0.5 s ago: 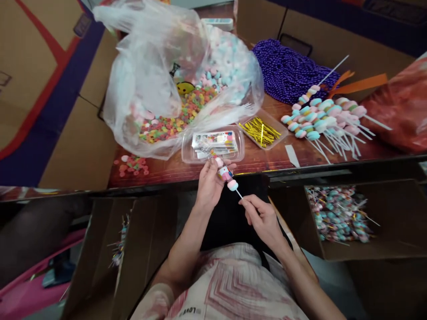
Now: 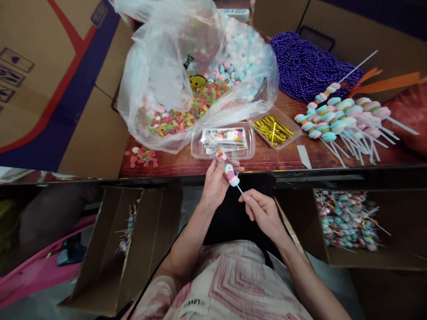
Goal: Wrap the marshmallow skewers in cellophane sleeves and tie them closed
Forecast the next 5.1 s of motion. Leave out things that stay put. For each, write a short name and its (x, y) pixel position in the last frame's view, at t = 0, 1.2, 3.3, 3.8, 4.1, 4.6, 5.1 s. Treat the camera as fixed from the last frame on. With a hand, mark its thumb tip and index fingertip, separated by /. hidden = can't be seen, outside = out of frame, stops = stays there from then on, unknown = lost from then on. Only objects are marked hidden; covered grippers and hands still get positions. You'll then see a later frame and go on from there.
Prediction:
pastel marshmallow skewer: (232, 176) (231, 162) hidden hidden hidden (235, 160) (247, 167)
printed cellophane sleeve: (223, 161) (229, 157) hidden hidden hidden (233, 155) (244, 162)
left hand: (225, 155)/(230, 160) (237, 168)/(240, 168) unknown

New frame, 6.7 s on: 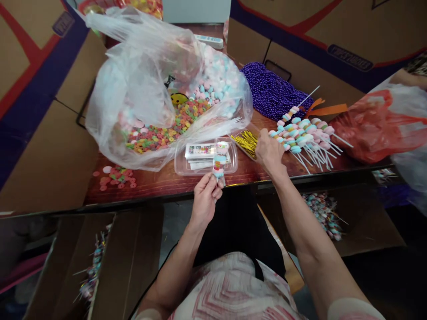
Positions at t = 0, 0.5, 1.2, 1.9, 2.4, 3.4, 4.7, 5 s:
pastel marshmallow skewer: (219, 168) (235, 168) (240, 175) (238, 173) (236, 171) (282, 195) hidden hidden
printed cellophane sleeve: (219, 164) (236, 165) (241, 172) (239, 169) (237, 168) (281, 192) hidden hidden
gold twist tie: hidden (227, 184) (234, 193) (232, 190) (234, 191) (284, 218) hidden hidden
printed cellophane sleeve: hidden hidden hidden hidden hidden hidden (215, 168) (216, 178)
left hand: (221, 176)/(219, 180) (228, 183)/(224, 184) (235, 191)/(229, 193) unknown
right hand: (262, 141)/(259, 139) (230, 185)/(232, 191) (236, 192)/(237, 194) (236, 190)/(236, 194) (238, 194)/(232, 195) (281, 226)/(278, 226) (224, 165)/(227, 174) (226, 178)/(231, 186)

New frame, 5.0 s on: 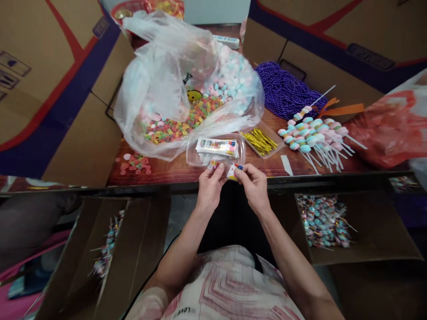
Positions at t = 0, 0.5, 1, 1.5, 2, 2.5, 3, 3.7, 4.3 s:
printed cellophane sleeve: (225, 169) (235, 173) (235, 169) (228, 169) (226, 164) (219, 159) (216, 162) stops
pastel marshmallow skewer: (292, 140) (292, 140) (292, 140) (292, 140) (296, 145) (261, 169) (257, 175) (236, 177) (231, 180)
left hand: (225, 164)/(224, 166) (240, 168)/(236, 169) (235, 162)/(226, 163) (226, 161)/(218, 160) (223, 156)/(220, 161) (217, 151)/(216, 158) (214, 152)/(211, 159) (217, 156)/(219, 161) (219, 158)/(224, 163)
right hand: (235, 169)/(239, 178) (256, 172)/(257, 187) (293, 159)/(288, 162) (301, 156)/(300, 151) (304, 156)/(299, 158) (279, 184)/(275, 185) (277, 186)/(272, 187) (252, 190)/(249, 191) (243, 196)/(241, 205)

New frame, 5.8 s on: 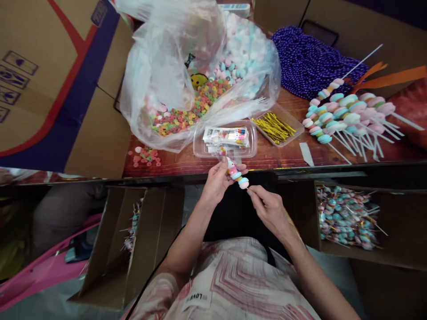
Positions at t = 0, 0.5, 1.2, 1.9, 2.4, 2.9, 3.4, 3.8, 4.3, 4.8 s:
pastel marshmallow skewer: (237, 175) (237, 174) (235, 169) (231, 174) (229, 172) (229, 172) (227, 172) (229, 172) (228, 169) (226, 164)
left hand: (229, 155)/(236, 164) (232, 160)/(239, 167) (237, 164)/(243, 169) (223, 153)/(229, 161) (228, 158)/(232, 164) (226, 159)/(231, 165) (222, 157)/(227, 165) (225, 160)/(230, 167) (225, 158)/(232, 165) (230, 160)/(235, 165)
right hand: (250, 192)/(246, 197) (249, 191)/(246, 195) (243, 185)/(241, 192) (243, 188)/(240, 194) (236, 183)/(234, 190) (240, 186)/(236, 189) (239, 186)/(235, 181) (239, 181)/(238, 184) (236, 182)/(237, 192) (240, 186)/(241, 197)

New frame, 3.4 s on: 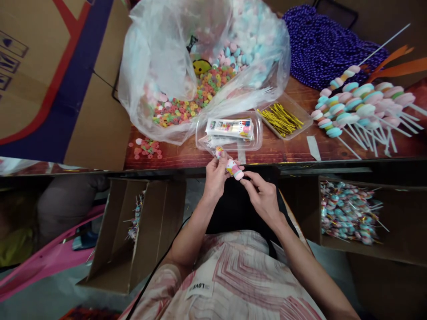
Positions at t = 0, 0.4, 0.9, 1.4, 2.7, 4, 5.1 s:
printed cellophane sleeve: (222, 156) (223, 155) (226, 153) (228, 153) (232, 146) (239, 139) (241, 140)
pastel marshmallow skewer: (232, 166) (234, 166) (232, 163) (231, 158) (233, 150) (239, 143) (240, 144)
left hand: (227, 150)/(231, 159) (230, 153)/(234, 160) (229, 151)/(236, 158) (235, 153)/(240, 159) (238, 159)/(245, 154) (239, 156)/(232, 158) (240, 157)/(232, 158)
right hand: (243, 181)/(239, 175) (244, 175)/(242, 178) (241, 176)/(241, 186) (245, 180)/(245, 192) (258, 155)/(255, 163) (285, 119)/(278, 121) (285, 116)/(280, 117)

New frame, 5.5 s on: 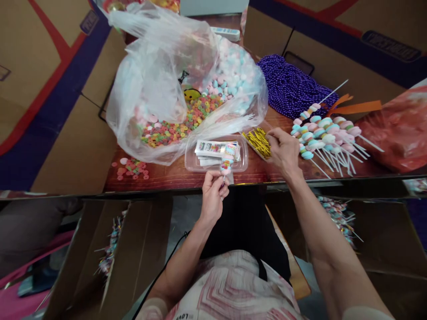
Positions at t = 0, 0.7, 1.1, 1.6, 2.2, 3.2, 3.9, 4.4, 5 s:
printed cellophane sleeve: (227, 161) (239, 164) (243, 171) (243, 170) (247, 172) (304, 205) hidden hidden hidden
pastel marshmallow skewer: (226, 164) (238, 168) (242, 175) (241, 174) (247, 176) (304, 209) hidden hidden hidden
gold twist tie: (266, 136) (225, 178) (237, 194) (237, 192) (247, 198) (302, 235) hidden hidden hidden
printed cellophane sleeve: hidden hidden hidden hidden hidden hidden (226, 149) (234, 167) (245, 183)
left hand: (227, 177)/(221, 177) (233, 180)/(230, 187) (240, 190)/(235, 193) (242, 190)/(237, 189) (250, 195)/(242, 191) (310, 227)/(311, 241) (223, 149)/(221, 151) (236, 171)/(235, 173) (250, 183)/(243, 184)
right hand: (268, 137)/(264, 140) (235, 184)/(236, 189) (239, 192)/(243, 195) (243, 191)/(240, 195) (252, 199)/(244, 197) (299, 239)/(295, 235) (276, 202)/(272, 201) (246, 168)/(246, 171) (254, 187)/(255, 190)

